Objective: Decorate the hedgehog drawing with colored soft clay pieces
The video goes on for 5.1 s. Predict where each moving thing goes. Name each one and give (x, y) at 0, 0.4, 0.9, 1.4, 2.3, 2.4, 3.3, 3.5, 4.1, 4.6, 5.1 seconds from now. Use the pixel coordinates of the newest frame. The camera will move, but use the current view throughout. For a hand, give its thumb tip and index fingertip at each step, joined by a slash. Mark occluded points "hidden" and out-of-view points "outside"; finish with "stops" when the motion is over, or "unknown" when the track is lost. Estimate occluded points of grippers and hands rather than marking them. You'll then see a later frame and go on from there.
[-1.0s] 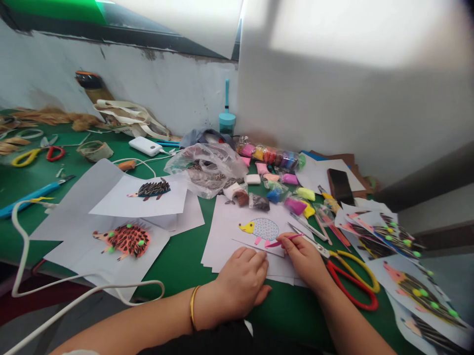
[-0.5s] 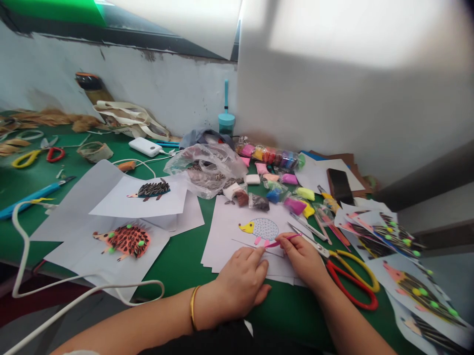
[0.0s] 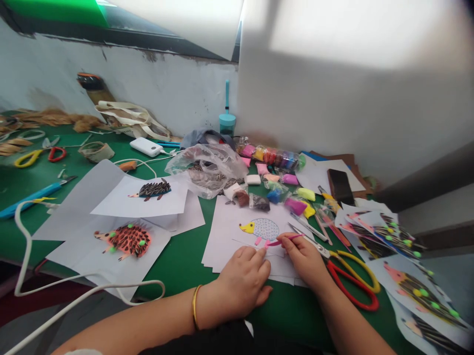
pink clay sculpting tool: (284, 240) (286, 239) (289, 238) (271, 256) (268, 255) (268, 255) (264, 259) (264, 259) (265, 259) (254, 269) (249, 264)
left hand: (269, 291)/(267, 268) (267, 290)/(267, 268) (263, 290)/(266, 273) (244, 270)/(242, 246) (247, 279)/(247, 256) (245, 272)/(243, 255) (244, 274)/(244, 251) (242, 273)/(243, 250) (233, 256)/(236, 239) (224, 251)/(235, 247) (225, 251)/(235, 248)
right hand: (282, 237)/(277, 238) (284, 235)/(279, 237) (286, 235)/(281, 236) (266, 253)/(260, 249) (264, 253)/(257, 250) (265, 254)/(257, 250) (260, 260)/(252, 253) (260, 259)/(251, 253) (260, 260)/(251, 253) (250, 269)/(241, 265) (246, 265)/(237, 262)

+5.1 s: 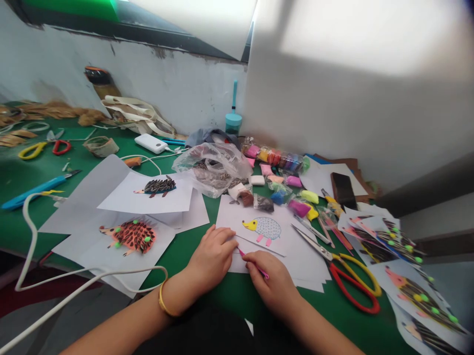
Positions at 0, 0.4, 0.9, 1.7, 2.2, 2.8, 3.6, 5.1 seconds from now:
pink clay sculpting tool: (253, 263) (254, 266) (255, 262) (251, 264) (246, 261) (256, 260) (247, 253) (290, 251)
left hand: (229, 250)/(239, 247) (231, 248)/(238, 247) (234, 249)/(238, 249) (234, 250)/(239, 249) (234, 250)/(237, 252) (235, 252)/(240, 252) (236, 253)/(239, 253) (267, 267)/(270, 254)
right hand: (250, 264)/(242, 261) (252, 266)/(243, 264) (253, 263)/(243, 259) (249, 264)/(241, 259) (250, 263)/(239, 254) (256, 261)/(247, 254) (255, 261)/(244, 255) (287, 246)/(282, 252)

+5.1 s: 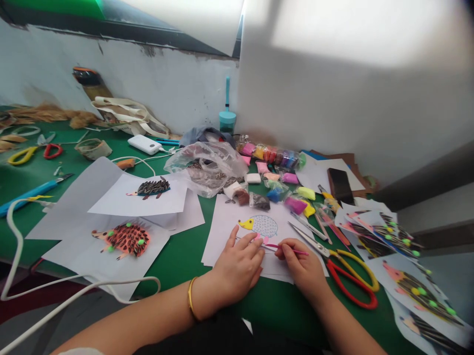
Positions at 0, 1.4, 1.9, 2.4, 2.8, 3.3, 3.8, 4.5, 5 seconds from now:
pink clay sculpting tool: (285, 249) (286, 249) (289, 248) (292, 248) (296, 240) (271, 235) stops
left hand: (263, 267)/(267, 253) (264, 268)/(268, 250) (267, 268)/(268, 245) (272, 277)/(268, 245) (254, 254)/(254, 235) (227, 222)/(229, 221) (240, 225)/(242, 228) (233, 220)/(243, 214) (233, 220)/(244, 214)
right hand: (283, 245)/(278, 250) (282, 244)/(277, 248) (286, 242)/(281, 247) (288, 242)/(283, 244) (296, 246)/(286, 231) (280, 253)/(265, 244) (267, 244)/(256, 234) (263, 247)/(252, 235) (264, 242)/(254, 232)

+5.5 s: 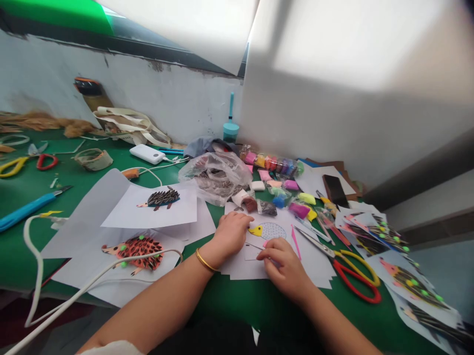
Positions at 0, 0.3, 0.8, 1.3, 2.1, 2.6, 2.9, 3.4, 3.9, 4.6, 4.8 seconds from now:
small bag of black clay: (268, 208) (268, 208) (268, 208) (268, 208) (265, 206) (273, 212) (274, 217) stops
left hand: (243, 227)/(253, 221) (243, 227)/(253, 220) (245, 227)/(253, 220) (240, 219)/(251, 213) (259, 198)/(260, 206) (258, 206)/(258, 208) (268, 214)/(267, 215) (267, 214)/(264, 215) (268, 217)/(272, 212) (269, 214)/(267, 209) (267, 214)/(268, 210)
right hand: (266, 256)/(259, 258) (264, 264)/(259, 268) (249, 243)/(249, 249) (255, 237)/(253, 242) (276, 211)/(270, 204) (272, 215)/(271, 205) (271, 221)/(270, 212) (273, 220)/(272, 208) stops

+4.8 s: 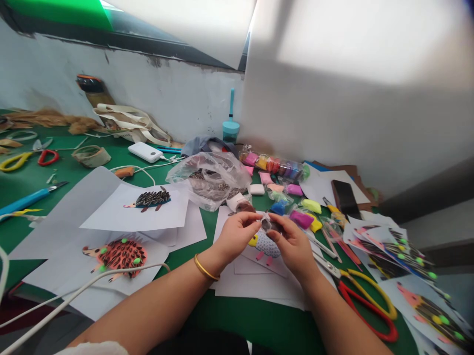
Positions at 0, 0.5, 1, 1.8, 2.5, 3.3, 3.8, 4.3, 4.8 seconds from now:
small bag of black clay: (268, 225) (267, 227) (263, 234) (274, 229) (267, 225) (272, 224) (270, 226) (271, 225) (269, 230)
left hand: (262, 223)/(264, 218) (258, 226)/(269, 220) (259, 223)/(261, 224) (267, 238)/(271, 210) (260, 220)/(261, 220) (264, 224)/(261, 219) (260, 233)/(258, 239) (254, 226)/(254, 233) (267, 228)/(264, 221)
right hand: (269, 230)/(267, 216) (269, 228)/(266, 220) (264, 235)/(260, 230) (273, 223)/(270, 222) (267, 230)/(266, 219) (270, 229)/(270, 216) (271, 231)/(268, 217) (270, 231)/(269, 216) (266, 233)/(264, 219)

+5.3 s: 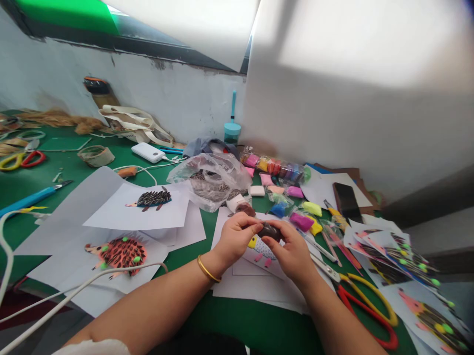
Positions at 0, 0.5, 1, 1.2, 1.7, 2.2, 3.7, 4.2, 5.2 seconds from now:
small bag of black clay: (269, 231) (261, 230) (261, 207) stops
small bag of blue clay: (278, 209) (278, 209) (278, 209) (278, 209) (276, 208) (262, 221) (270, 227) (266, 228) (261, 231)
left hand: (263, 224)/(262, 225) (256, 218)/(256, 222) (255, 218)/(256, 213) (254, 217)/(257, 215) (253, 216)/(257, 216) (265, 224)/(263, 219) (264, 224)/(253, 229) (259, 223)/(258, 226) (252, 215)/(253, 223)
right hand: (263, 236)/(263, 224) (265, 237)/(261, 223) (277, 220)/(276, 205) (287, 216)/(287, 206) (280, 212)/(282, 207) (266, 235)/(274, 216) (263, 234)/(267, 218) (260, 239)/(264, 218) (260, 237)/(259, 223)

